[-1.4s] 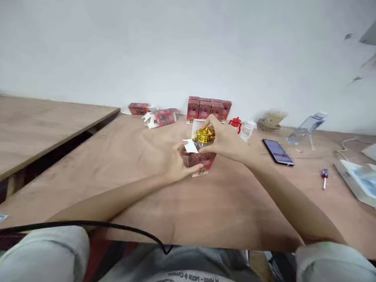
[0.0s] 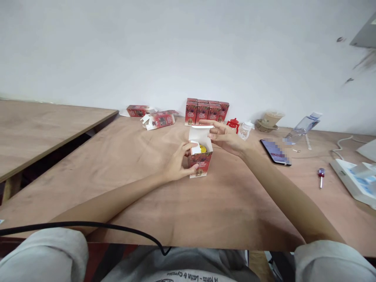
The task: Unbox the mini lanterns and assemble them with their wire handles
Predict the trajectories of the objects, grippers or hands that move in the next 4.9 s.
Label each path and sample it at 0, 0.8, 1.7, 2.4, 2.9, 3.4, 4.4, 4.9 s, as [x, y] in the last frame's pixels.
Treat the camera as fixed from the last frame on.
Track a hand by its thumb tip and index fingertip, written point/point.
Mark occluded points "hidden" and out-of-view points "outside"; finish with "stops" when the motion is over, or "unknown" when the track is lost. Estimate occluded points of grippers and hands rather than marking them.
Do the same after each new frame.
red lantern box: [200, 161] [200, 162] [200, 159] [204, 151] [237, 100] [224, 116] stops
red mini lantern: [233, 125] [233, 125] [233, 125] [233, 125] [233, 125] [233, 125] [194, 172] [198, 163]
left hand: [197, 165]/[197, 146] [197, 167]/[186, 135] [198, 165]/[194, 141] [198, 164]/[195, 144] [195, 167]/[196, 157] [195, 168]/[196, 158] [199, 172]/[198, 157] [197, 166]/[190, 155]
right hand: [208, 137]/[200, 122] [205, 146]/[195, 129] [207, 143]/[195, 140] [205, 151]/[199, 132] [240, 104]/[242, 87] [223, 113]/[229, 103] [192, 153]/[188, 164] [222, 146]/[224, 139]

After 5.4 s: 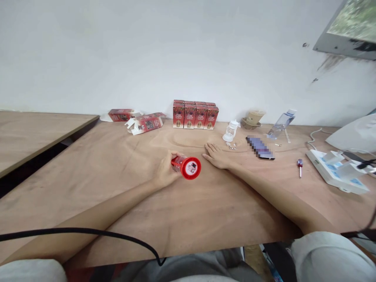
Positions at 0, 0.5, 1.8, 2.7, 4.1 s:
red mini lantern: [186, 166] [176, 151] [180, 158] stops
left hand: [188, 170]/[180, 158] [186, 158]/[174, 148] [186, 162]/[183, 151] stops
right hand: [202, 155]/[204, 147] [193, 176]/[189, 160] [202, 170]/[201, 172] [205, 170]/[202, 172] [196, 169]/[195, 168]

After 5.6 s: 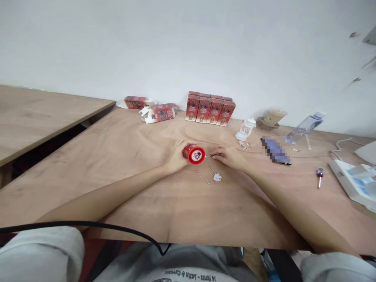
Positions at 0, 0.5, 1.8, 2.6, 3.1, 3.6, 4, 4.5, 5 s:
white battery cover: [217, 177] [217, 177] [217, 177] [214, 158] [197, 152] [196, 154] [196, 156] hidden hidden
right hand: [213, 157]/[210, 157] [211, 149]/[211, 150] [214, 157]/[202, 148] [214, 159]/[210, 156] [202, 150]/[197, 153] [200, 148]/[196, 155] [199, 151]/[196, 156] [197, 152]/[194, 156] [198, 149]/[194, 154]

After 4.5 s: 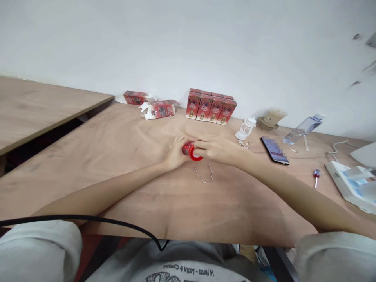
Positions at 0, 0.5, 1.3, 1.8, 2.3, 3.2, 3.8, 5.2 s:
right hand: [198, 149]/[194, 154] [199, 147]/[194, 152] [196, 147]/[193, 141] [199, 149]/[194, 142] [202, 150]/[198, 145] [206, 155]/[207, 156] [203, 156]/[200, 156] [204, 153]/[199, 156]

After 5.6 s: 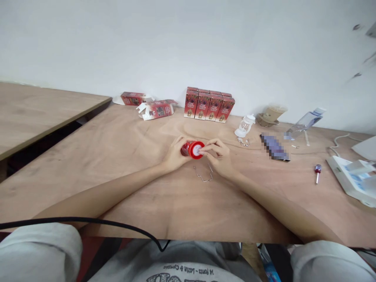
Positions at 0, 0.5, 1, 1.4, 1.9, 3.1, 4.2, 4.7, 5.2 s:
red mini lantern: [193, 150] [193, 149] [192, 150] [193, 150] [183, 139] [181, 140] [183, 141] stops
thin wire handle: [203, 174] [203, 174] [203, 174] [203, 174] [196, 171] [197, 147] [200, 146] stops
white battery cover: [197, 150] [197, 150] [197, 150] [197, 150] [183, 134] hidden hidden hidden hidden
left hand: [198, 156]/[196, 144] [198, 156]/[196, 144] [197, 155]/[196, 144] [197, 155]/[196, 144] [192, 143]/[185, 134] [176, 129]/[179, 133] [178, 130]/[181, 134] stops
right hand: [202, 152]/[199, 153] [205, 151]/[199, 156] [201, 154]/[198, 154] [199, 151]/[200, 155] [198, 173]/[200, 172] [203, 138]/[206, 142] stops

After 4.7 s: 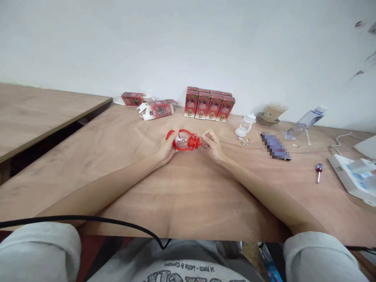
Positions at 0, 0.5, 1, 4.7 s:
red mini lantern: [184, 141] [185, 141] [186, 140] [227, 131]
red box with open flaps: [159, 110] [159, 110] [159, 110] [188, 141]
right hand: [203, 135]/[205, 140] [202, 136]/[205, 140] [205, 134]/[207, 139] [209, 148]/[208, 147]

